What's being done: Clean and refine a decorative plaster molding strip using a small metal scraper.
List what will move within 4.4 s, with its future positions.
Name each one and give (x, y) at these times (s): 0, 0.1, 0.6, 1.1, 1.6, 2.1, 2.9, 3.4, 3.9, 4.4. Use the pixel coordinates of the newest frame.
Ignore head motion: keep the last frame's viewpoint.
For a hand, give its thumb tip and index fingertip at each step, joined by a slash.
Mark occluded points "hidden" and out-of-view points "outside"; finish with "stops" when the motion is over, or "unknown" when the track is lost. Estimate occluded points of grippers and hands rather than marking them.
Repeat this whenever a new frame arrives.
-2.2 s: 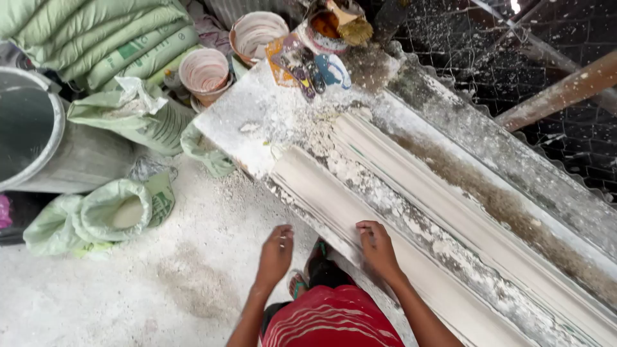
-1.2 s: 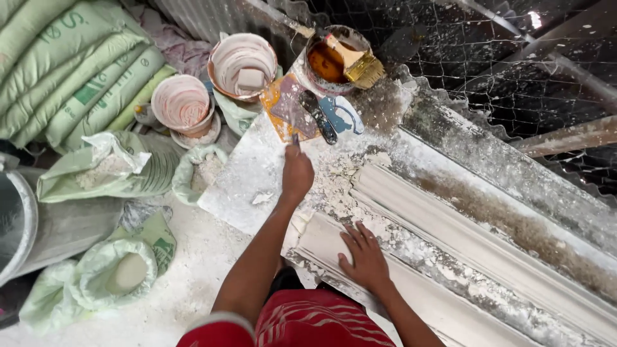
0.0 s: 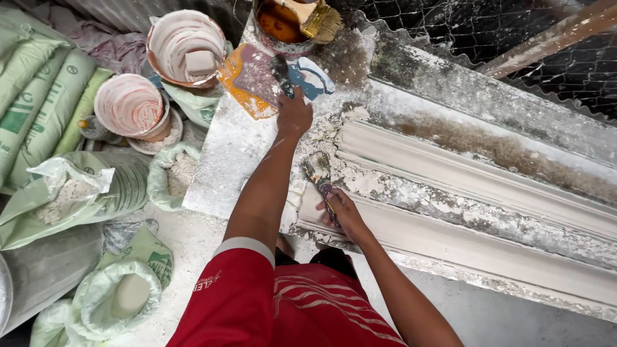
metal scraper with purple and yellow handle: (322, 183) (319, 181) (259, 192) (251, 185) (243, 187) (245, 183) (250, 189) (246, 186) (248, 184) (256, 186)
black-handled putty knife: (283, 79) (286, 78) (243, 202) (253, 206) (248, 195) (250, 189) (266, 198) (258, 178) (254, 184) (262, 197)
left hand: (310, 103)/(299, 87) (297, 109)/(290, 92) (256, 234)/(239, 206) (261, 237)/(258, 208) (265, 211)/(249, 195) (268, 209)/(251, 191) (283, 218)/(276, 197) (273, 204)/(262, 181) (267, 202)/(256, 187) (278, 213)/(264, 194)
right hand: (330, 194)/(324, 192) (328, 193)/(321, 193) (264, 213)/(275, 197) (274, 226)/(267, 207) (275, 229)/(267, 213) (275, 226)/(271, 214) (275, 226)/(271, 211) (278, 228)/(275, 224) (281, 227)/(277, 220) (278, 226)/(269, 207)

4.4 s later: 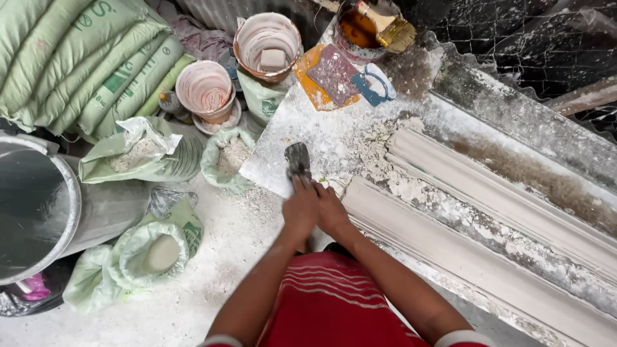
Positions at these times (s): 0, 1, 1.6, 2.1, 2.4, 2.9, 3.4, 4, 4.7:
metal scraper with purple and yellow handle: (299, 162) (294, 160) (303, 175) (306, 171) (301, 166) (296, 172) (396, 216) (380, 201) (399, 196)
black-handled putty knife: (301, 174) (302, 170) (291, 143) (289, 168) (292, 168) (306, 160) (325, 85) (317, 64) (317, 64)
left hand: (312, 195)/(301, 175) (317, 190)/(308, 176) (294, 159)/(289, 150) (315, 198)/(297, 178) (315, 202)/(302, 180) (310, 186)/(308, 162) (329, 97)/(321, 84) (368, 209)/(376, 193) (385, 204)/(385, 199)
right hand: (310, 207)/(304, 188) (310, 204)/(305, 194) (315, 201)/(315, 184) (312, 203)/(312, 202) (307, 201)/(306, 194) (310, 206)/(310, 212) (391, 235)/(396, 225) (388, 212)/(387, 198) (417, 209)/(408, 196)

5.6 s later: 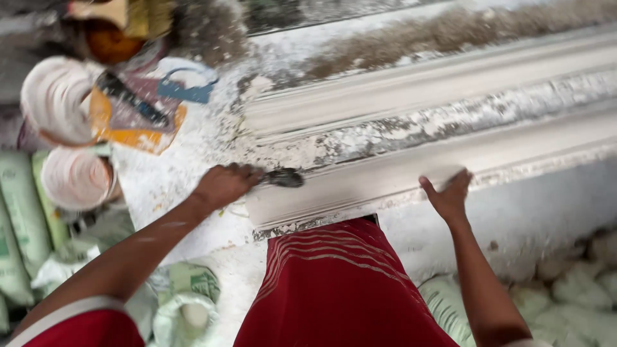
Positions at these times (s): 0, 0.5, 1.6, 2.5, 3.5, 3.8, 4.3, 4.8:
metal scraper with purple and yellow handle: (270, 177) (373, 155) (538, 95) outside outside outside outside outside
left hand: (244, 183)/(259, 171) (355, 156)/(357, 154) (536, 93)/(526, 91) outside outside outside outside outside
right hand: (421, 180)/(467, 170) (425, 178)/(461, 166) (609, 132)/(612, 120) outside outside outside outside outside

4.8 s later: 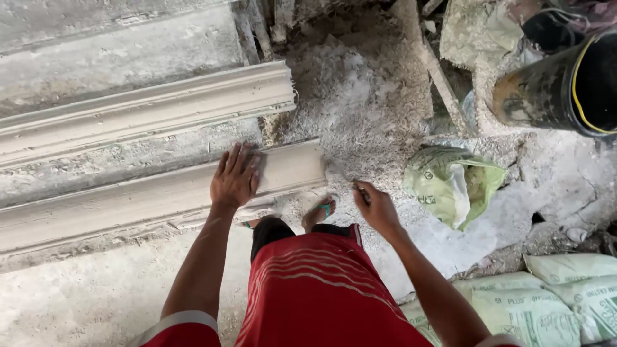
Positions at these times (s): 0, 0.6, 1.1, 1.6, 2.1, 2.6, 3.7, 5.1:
metal scraper with purple and yellow handle: (355, 184) (329, 137) (329, 116) (316, 90) (349, 91) (317, 100) (308, 129) (118, 217)
left hand: (256, 172)/(258, 152) (247, 142)/(229, 114) (251, 140)/(234, 112) (251, 139)/(236, 110) (250, 142)/(235, 114) (250, 140)/(236, 112) (240, 138)/(228, 112) (106, 237)/(118, 226)
right hand: (354, 192)/(355, 182) (329, 141)/(332, 132) (333, 133)/(337, 125) (321, 106)/(325, 100) (344, 107)/(349, 98) (317, 105)/(321, 106) (307, 147)/(314, 148) (234, 204)/(249, 193)

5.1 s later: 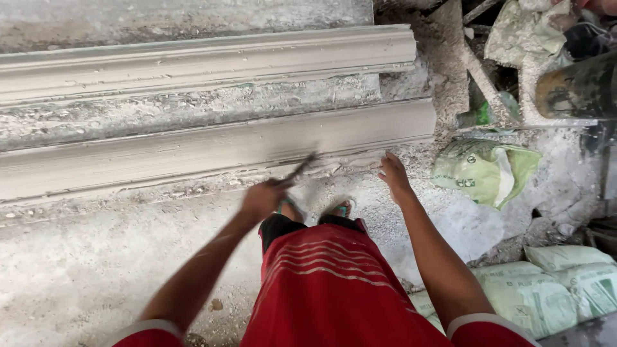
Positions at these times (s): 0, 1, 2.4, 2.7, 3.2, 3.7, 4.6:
metal scraper with purple and yellow handle: (293, 174) (409, 147) (206, 219) (201, 229) (139, 244) (72, 267) (38, 288)
left hand: (283, 195)/(291, 184) (400, 165)/(405, 153) (232, 220)/(222, 220) (226, 230)/(198, 234) (161, 247)/(143, 243) (93, 269)/(74, 269) (70, 290)/(49, 293)
right hand: (383, 159)/(385, 153) (451, 144)/(428, 143) (338, 195)/(328, 168) (289, 202)/(277, 175) (209, 216)/(190, 200) (124, 245)/(95, 237) (87, 244)/(60, 235)

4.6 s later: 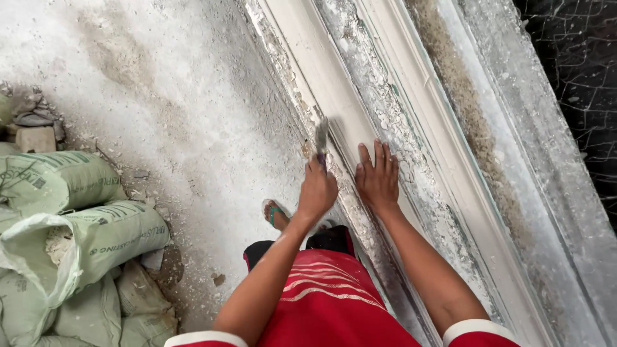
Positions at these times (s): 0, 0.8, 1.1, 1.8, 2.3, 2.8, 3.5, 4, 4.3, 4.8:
metal scraper with purple and yellow handle: (321, 147) (337, 187) (308, 127) (298, 114) (278, 91) (292, 125) (302, 147) (294, 111) (270, 65) (255, 35)
left hand: (328, 174)/(313, 154) (346, 202)/(335, 190) (316, 146)/(310, 143) (304, 132)/(297, 125) (280, 111)/(276, 105) (300, 153)/(284, 135) (312, 177)/(301, 150) (306, 138)/(296, 116) (275, 93)/(272, 77) (254, 54)/(256, 55)
right hand: (361, 167)/(363, 145) (364, 170)/(361, 151) (364, 170)/(361, 151) (350, 156)/(348, 137) (334, 133)/(330, 115) (332, 133)/(330, 116) (324, 125)/(323, 110) (316, 113)/(316, 91) (317, 111)/(316, 89) (316, 105)/(315, 85)

